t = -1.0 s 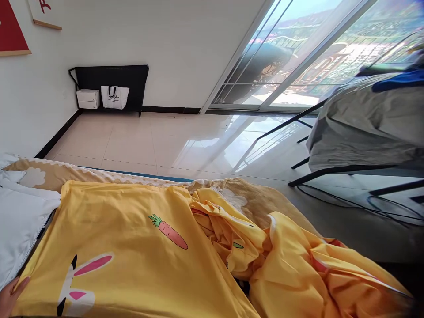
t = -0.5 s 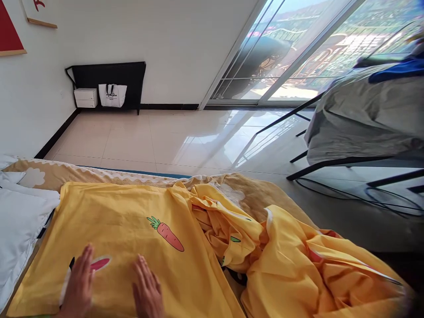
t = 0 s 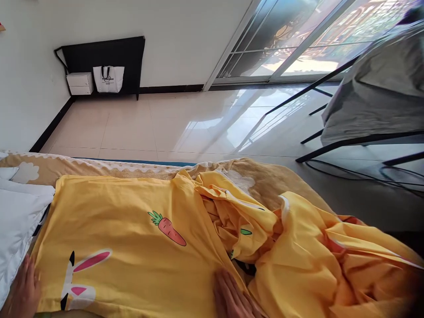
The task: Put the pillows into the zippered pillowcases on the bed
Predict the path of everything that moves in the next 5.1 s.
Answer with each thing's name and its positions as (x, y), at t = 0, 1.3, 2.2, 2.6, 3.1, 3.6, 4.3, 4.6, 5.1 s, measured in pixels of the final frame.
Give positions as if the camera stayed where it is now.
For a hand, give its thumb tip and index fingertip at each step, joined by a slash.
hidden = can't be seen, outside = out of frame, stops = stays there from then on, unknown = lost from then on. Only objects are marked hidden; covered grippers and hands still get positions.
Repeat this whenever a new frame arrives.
yellow pillowcase with rabbit and carrot print: (129, 246) (126, 201) (136, 203) (138, 194) (132, 193) (138, 196) (129, 207) (127, 212) (130, 230)
left hand: (42, 277)/(36, 261) (82, 187)/(80, 177) (127, 177)/(122, 180) (118, 184)/(120, 173) (115, 188)/(117, 176) (115, 188)/(117, 175) (116, 186)/(117, 176) (82, 183)/(80, 175) (110, 209)/(112, 196)
right hand: (220, 295)/(217, 271) (181, 194)/(179, 180) (181, 193)/(181, 178) (181, 191)/(181, 177) (144, 188)/(147, 173) (190, 193)/(186, 179) (137, 203)/(140, 189) (137, 204)/(140, 190) (134, 200)/(137, 188)

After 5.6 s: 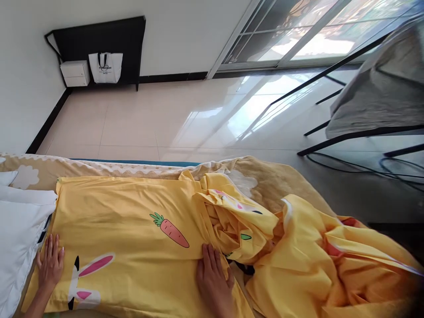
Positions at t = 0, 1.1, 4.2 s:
yellow pillowcase with rabbit and carrot print: (132, 246) (131, 242) (150, 250)
left hand: (62, 251)/(57, 237) (64, 267)/(57, 254) (15, 191)/(15, 200)
right hand: (203, 266)/(207, 248) (185, 279)/(194, 263) unknown

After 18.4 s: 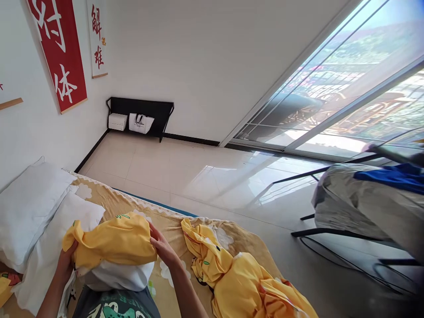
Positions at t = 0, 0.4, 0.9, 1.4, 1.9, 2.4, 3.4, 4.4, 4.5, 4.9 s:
yellow pillowcase with rabbit and carrot print: (113, 241) (103, 233) (99, 242) (96, 237) (102, 234) (101, 234) (107, 238) (129, 213) (143, 206) (153, 227)
white pillow: (116, 276) (116, 276) (116, 276) (113, 264) (115, 267) (109, 271) (112, 270) (122, 251) (126, 249) (130, 263)
left hand: (80, 239)/(78, 235) (62, 236)/(52, 223) (110, 222)/(110, 222) (102, 221)/(104, 218) (99, 223)/(98, 228) (87, 218)/(85, 219) (87, 242)/(89, 232) (100, 230)/(101, 230) (107, 220)/(109, 221) (119, 229)/(121, 225)
right hand: (151, 239)/(139, 222) (132, 232)/(132, 234) (135, 226)/(135, 219) (119, 241)/(121, 227) (138, 235)/(135, 232) (138, 253)/(133, 248) (142, 249)/(140, 246) (149, 241)/(148, 245) (153, 243)/(152, 244) unknown

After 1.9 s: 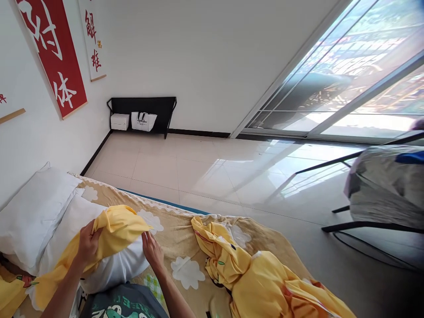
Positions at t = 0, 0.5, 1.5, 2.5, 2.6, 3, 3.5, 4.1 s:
yellow pillowcase with rabbit and carrot print: (106, 237) (104, 237) (113, 240) (134, 215) (148, 207) (159, 228) (160, 234) (161, 231)
white pillow: (118, 269) (113, 274) (119, 273) (128, 254) (132, 251) (136, 266) (142, 274) (136, 271)
left hand: (101, 226)/(101, 231) (89, 222)/(88, 222) (92, 245)/(94, 235) (106, 233)/(107, 232) (112, 223)/(113, 224) (124, 231)/(126, 227) (132, 244)/(132, 247) (130, 244)/(132, 239)
right hand: (144, 237)/(141, 234) (145, 256)/(140, 251) (149, 251)/(148, 248) (156, 243)/(155, 247) (160, 245)/(159, 246) unknown

